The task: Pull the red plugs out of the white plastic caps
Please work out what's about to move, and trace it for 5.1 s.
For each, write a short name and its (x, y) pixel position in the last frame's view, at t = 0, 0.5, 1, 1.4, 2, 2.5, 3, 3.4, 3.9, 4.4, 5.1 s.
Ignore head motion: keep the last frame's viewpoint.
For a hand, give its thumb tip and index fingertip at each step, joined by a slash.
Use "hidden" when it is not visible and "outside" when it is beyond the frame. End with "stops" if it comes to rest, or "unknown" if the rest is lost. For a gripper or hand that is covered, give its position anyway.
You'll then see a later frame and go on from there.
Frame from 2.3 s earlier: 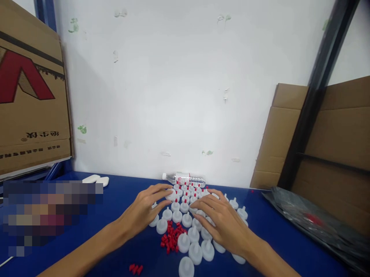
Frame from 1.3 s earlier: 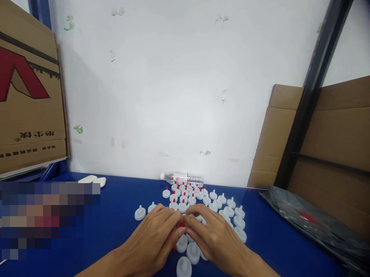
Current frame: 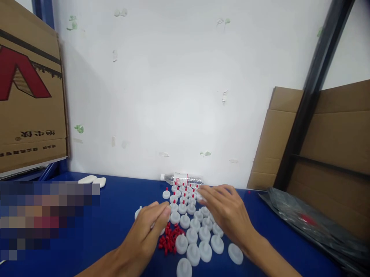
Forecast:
white plastic nozzle cap: (174, 207) (174, 207) (172, 203) (170, 200) (161, 199) (173, 183) hidden hidden hidden hidden hidden
white plastic nozzle cap: (183, 209) (183, 209) (183, 209) (183, 209) (183, 209) (183, 209) (181, 209) (180, 209) (179, 209) (179, 205) (169, 201)
left hand: (170, 212)/(168, 228) (172, 239)/(173, 247) (171, 243)/(173, 246) (161, 199)/(162, 207) (163, 195)/(160, 202) (162, 195)/(157, 211) (172, 237)/(169, 243) (170, 241)/(168, 246) (169, 226)/(168, 233) (165, 209)/(164, 218) (164, 201)/(163, 213)
right hand: (201, 202)/(195, 195) (164, 192)/(168, 191) (166, 199)/(169, 199) (174, 198)/(173, 197) (165, 205)/(165, 200) (178, 187)/(174, 188) (170, 202)/(171, 200) (171, 207)/(170, 207) (181, 212)/(181, 203) (181, 211)/(181, 201) (167, 213)/(169, 199)

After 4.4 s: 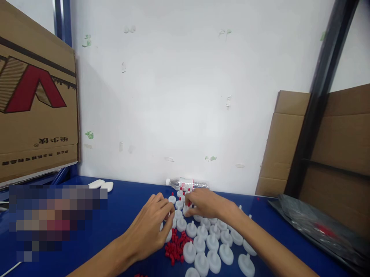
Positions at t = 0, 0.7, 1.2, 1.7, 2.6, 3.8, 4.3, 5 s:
white plastic nozzle cap: (187, 210) (178, 206) (177, 201) (193, 197) hidden hidden hidden hidden
white plastic nozzle cap: hidden hidden hidden hidden (200, 203) (180, 205) (199, 183) (197, 205)
left hand: (172, 213)/(172, 223) (172, 206)/(170, 218) (170, 200)/(166, 217) (182, 232)/(184, 241) (177, 233)/(191, 224) (174, 205)/(172, 216) (179, 222)/(177, 234) (180, 237)/(186, 240)
right hand: (188, 216)/(188, 206) (175, 217)/(175, 204) (177, 206)/(176, 200) (191, 199)/(191, 197) (198, 203)/(198, 198) (177, 217)/(181, 212) (194, 186)/(194, 182) (194, 203)/(196, 199)

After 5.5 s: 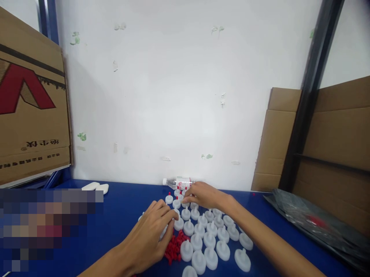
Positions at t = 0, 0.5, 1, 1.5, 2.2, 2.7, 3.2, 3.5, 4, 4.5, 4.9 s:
white plastic nozzle cap: hidden (178, 201) (176, 205) (188, 189) hidden hidden hidden hidden hidden hidden hidden
left hand: (171, 220)/(178, 225) (169, 208)/(169, 208) (169, 206)/(169, 215) (172, 212)/(167, 228) (176, 229)/(177, 239) (168, 211)/(170, 222) (167, 203)/(166, 210) (165, 199)/(161, 216) (176, 241)/(175, 246) (165, 206)/(164, 216) (159, 192)/(157, 199)
right hand: (181, 201)/(187, 205) (175, 204)/(181, 200) (173, 219)/(173, 207) (186, 189)/(184, 190) (183, 202)/(183, 204) (173, 204)/(179, 210) (173, 212)/(171, 204) (178, 199)/(174, 204) (175, 201)/(181, 210) (165, 200)/(169, 207) (168, 202)/(169, 195)

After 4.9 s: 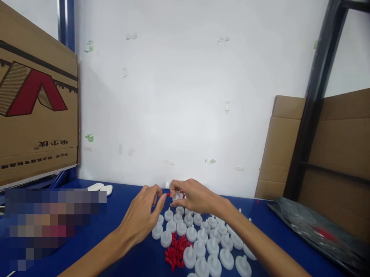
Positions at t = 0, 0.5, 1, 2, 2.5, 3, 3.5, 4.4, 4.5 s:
white plastic nozzle cap: (176, 197) (173, 199) (170, 201) (172, 204) stops
white plastic nozzle cap: hidden hidden hidden (206, 200) (193, 194) (184, 198) (170, 205) (185, 190) (198, 172)
left hand: (164, 195)/(161, 202) (163, 191)/(159, 207) (173, 212)/(165, 224) (174, 221)/(176, 229) (170, 208)/(169, 217) (174, 213)/(168, 222) (170, 201)/(165, 219) (173, 196)/(163, 214) (172, 198)/(162, 218)
right hand: (172, 205)/(173, 198) (171, 201)/(168, 207) (171, 197)/(176, 208) (204, 200)/(204, 196) (194, 191)/(196, 192) (168, 212)/(173, 213) (163, 210)/(163, 198) (185, 195)/(181, 193) (195, 177)/(192, 179)

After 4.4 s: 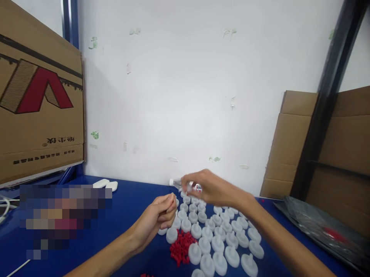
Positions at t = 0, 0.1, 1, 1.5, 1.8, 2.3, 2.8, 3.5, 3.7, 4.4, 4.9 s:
white plastic nozzle cap: (190, 187) (203, 169) (212, 198) hidden hidden hidden hidden hidden hidden hidden hidden
white plastic nozzle cap: hidden hidden hidden hidden (212, 187) (189, 210) (196, 213) (219, 191) (217, 199) hidden hidden
left hand: (178, 193)/(168, 211) (178, 195)/(167, 215) (186, 229)/(194, 233) (189, 237)/(193, 242) (186, 224)/(191, 230) (186, 220)/(188, 216) (193, 224)/(200, 236) (188, 234)/(192, 242) (187, 233)/(191, 242) (186, 233)/(191, 239) (182, 226)/(189, 232)
right hand: (189, 192)/(186, 190) (199, 175)/(196, 177) (209, 200)/(208, 197) (213, 200)/(212, 196) (209, 188)/(211, 185) (191, 226)/(185, 208) (199, 242)/(198, 225) (216, 191)/(215, 188) (216, 198)/(214, 195) (211, 205)/(203, 201) (204, 197)/(200, 196)

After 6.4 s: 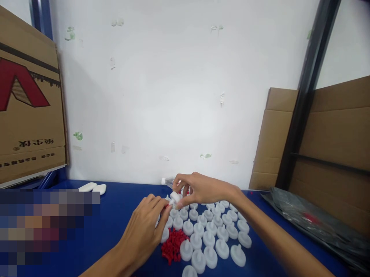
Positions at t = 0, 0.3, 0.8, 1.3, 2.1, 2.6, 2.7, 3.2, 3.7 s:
white plastic nozzle cap: (176, 199) (176, 203) (174, 196) (170, 192) (174, 200) (180, 177) (196, 166) (199, 186) (197, 194)
left hand: (168, 206)/(170, 212) (170, 209)/(170, 220) (168, 196)/(158, 215) (166, 193)/(157, 209) (169, 201)/(162, 217) (161, 188)/(153, 209) (165, 196)/(155, 217) (177, 235)/(180, 244) (178, 239)/(180, 245)
right hand: (176, 212)/(173, 196) (172, 218)/(169, 210) (170, 207)/(167, 199) (170, 193)/(165, 192) (169, 218)/(170, 205) (180, 180)/(178, 179) (192, 169)/(191, 168) (194, 185)/(194, 181) (195, 194)/(194, 189)

